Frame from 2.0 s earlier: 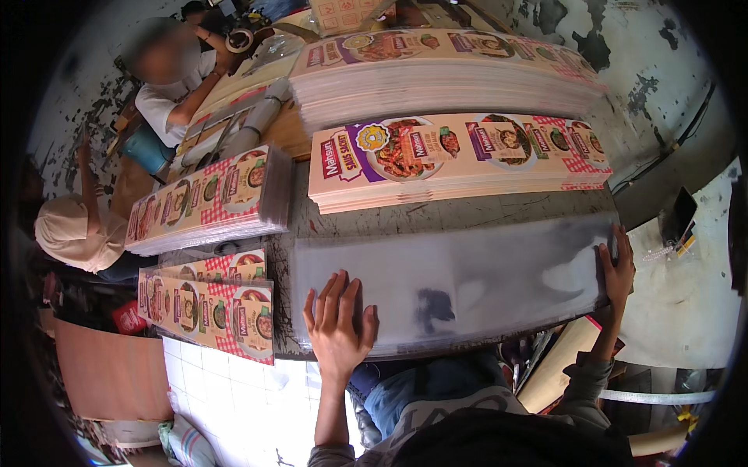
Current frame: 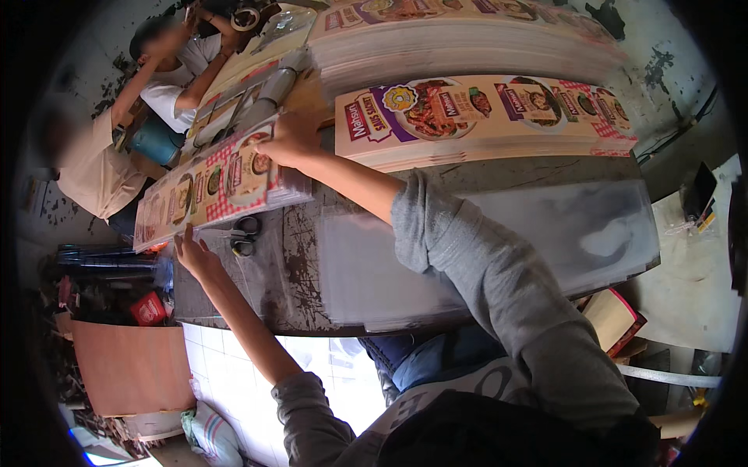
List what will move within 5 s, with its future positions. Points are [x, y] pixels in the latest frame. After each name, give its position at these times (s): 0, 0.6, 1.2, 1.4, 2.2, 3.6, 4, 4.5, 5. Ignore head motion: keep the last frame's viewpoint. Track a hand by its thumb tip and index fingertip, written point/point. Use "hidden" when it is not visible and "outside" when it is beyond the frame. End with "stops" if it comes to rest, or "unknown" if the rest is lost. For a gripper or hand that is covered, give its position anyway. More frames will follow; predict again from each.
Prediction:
stack of plastic-sleeved printed cards: [210, 184] [201, 179] [191, 196] [178, 204] [333, 171] [472, 178] [481, 158] [474, 147] [464, 163]
left hand: [180, 238]/[172, 234] [181, 210]/[179, 206] [174, 226]/[175, 216] [149, 250]/[157, 231] [196, 249]/[220, 220] [323, 211]/[296, 169] [329, 209]/[290, 174] [357, 195]/[295, 132] [312, 228]/[287, 202]
right hand: [244, 158]/[262, 139] [244, 133]/[268, 118] [216, 168]/[241, 153] [197, 186]/[230, 155] [509, 171]/[491, 33] [649, 169]/[647, 138] [662, 168]/[652, 132] [679, 147]/[652, 112] [670, 144]/[659, 133]

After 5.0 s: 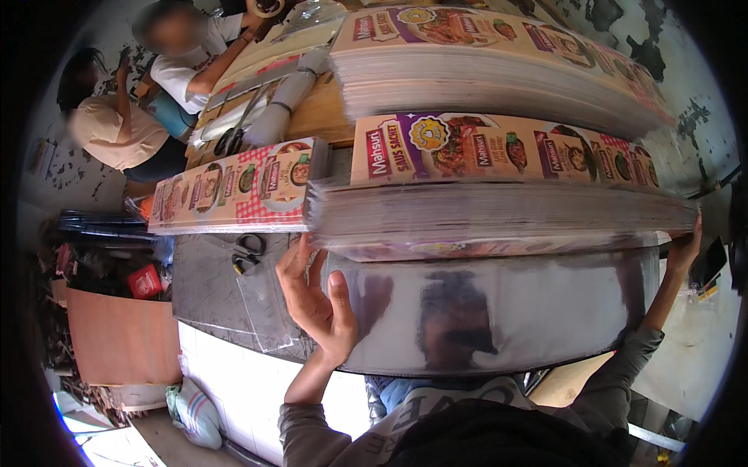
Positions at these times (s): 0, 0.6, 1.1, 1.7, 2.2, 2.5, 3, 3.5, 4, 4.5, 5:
stack of plastic-sleeved printed cards: [497, 216] [498, 222] [497, 228] [494, 229] [498, 227] [498, 228] [505, 231] [504, 219] [508, 221] [515, 221] [520, 218]
left hand: [329, 274]/[306, 238] [344, 285]/[311, 255] [332, 285]/[308, 278] [334, 296]/[303, 269] [332, 284]/[305, 263] [331, 284]/[306, 271] [332, 280]/[296, 244] [334, 288]/[308, 263] [337, 291]/[310, 266] [339, 298]/[295, 257] [332, 300]/[303, 255]

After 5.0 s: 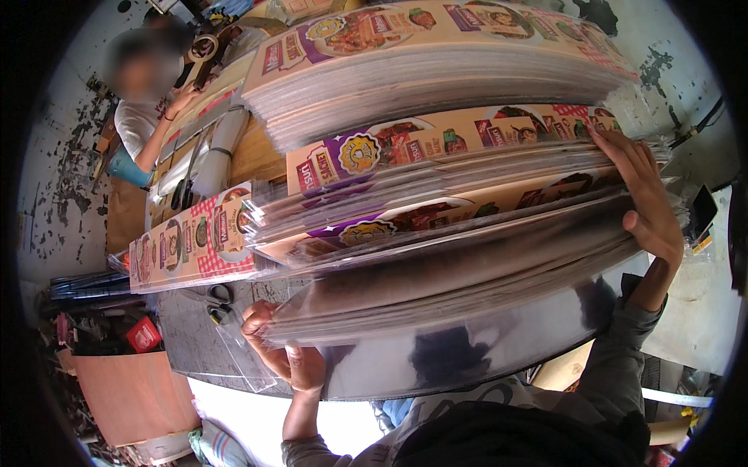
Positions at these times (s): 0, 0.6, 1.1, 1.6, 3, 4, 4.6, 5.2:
stack of plastic-sleeved printed cards: [456, 236] [457, 238] [458, 241] [460, 248] [459, 251] stops
left hand: [290, 346]/[259, 304] [292, 342]/[270, 296] [293, 350]/[297, 307] [282, 357]/[282, 322] [299, 366]/[268, 317] [296, 360]/[251, 283] [294, 350]/[277, 306] [292, 353]/[261, 282]

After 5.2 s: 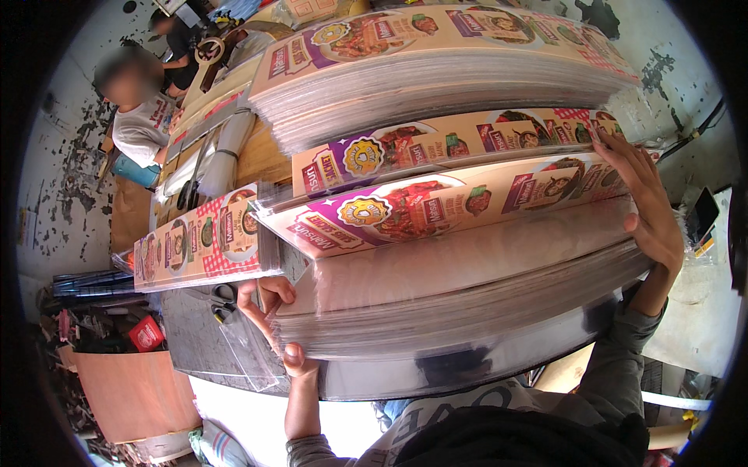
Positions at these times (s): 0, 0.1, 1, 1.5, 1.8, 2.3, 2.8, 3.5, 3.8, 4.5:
stack of plastic-sleeved printed cards: [462, 257] [461, 257] [466, 281] [464, 217] [480, 219] [489, 231] [465, 67] [447, 16] [446, 7] [446, 7]
left hand: [295, 351]/[266, 282] [299, 344]/[244, 262] [288, 337]/[265, 262] [267, 252]/[272, 218] [316, 271]/[307, 248] [335, 285]/[323, 272] [210, 174]/[211, 150] [235, 43]/[220, 72] [222, 124]/[216, 116] [284, 272]/[240, 213]
right hand: [625, 228]/[605, 143] [626, 229]/[605, 145] [641, 279]/[616, 175] [630, 204]/[627, 148] [664, 202]/[659, 139] [645, 220]/[651, 168] [678, 108]/[672, 87] [627, 15]/[621, 25] [665, 44]/[649, 48] [299, 238]/[309, 223]

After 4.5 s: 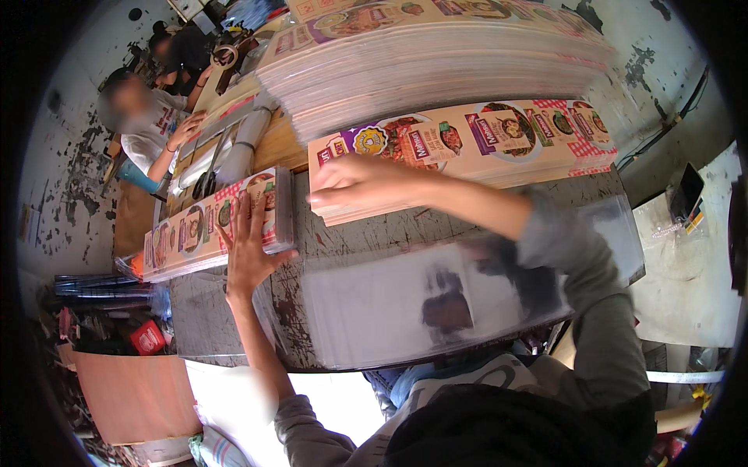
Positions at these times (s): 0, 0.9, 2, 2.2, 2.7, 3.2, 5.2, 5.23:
stack of plastic-sleeved printed cards: [216, 224] [209, 221] [257, 179] [356, 150] [449, 154] [471, 177] [469, 189] [468, 189]
left hand: [295, 254]/[256, 199] [271, 239]/[242, 225] [172, 265]/[173, 243] [183, 249]/[185, 223] [270, 207]/[275, 190] [309, 235]/[291, 221] [325, 225]/[309, 221] [325, 225]/[309, 221]
right hand: [314, 206]/[321, 201] [250, 201]/[252, 209] [349, 190]/[333, 137] [543, 155]/[528, 103] [611, 172]/[615, 145] [617, 176]/[619, 153] [592, 173]/[597, 168] [593, 172]/[598, 168]

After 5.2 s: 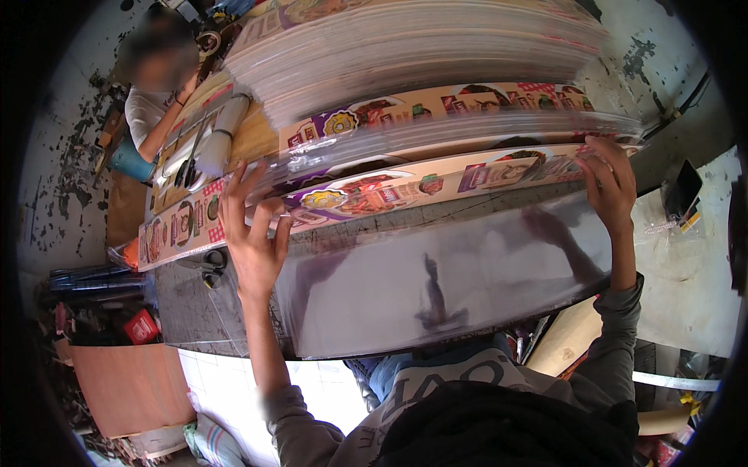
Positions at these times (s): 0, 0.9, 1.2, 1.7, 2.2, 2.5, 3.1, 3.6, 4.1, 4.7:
left hand: [292, 209]/[275, 205] [276, 204]/[256, 180] [280, 211]/[254, 190] [235, 244]/[218, 225] [229, 245]/[240, 242] [224, 256]/[236, 245] [228, 256]/[224, 223] [228, 255]/[242, 230] [232, 264]/[237, 235] [219, 251]/[235, 219]
right hand: [585, 161]/[589, 157] [565, 159]/[569, 102] [627, 150]/[635, 120] [641, 159]/[634, 139] stops

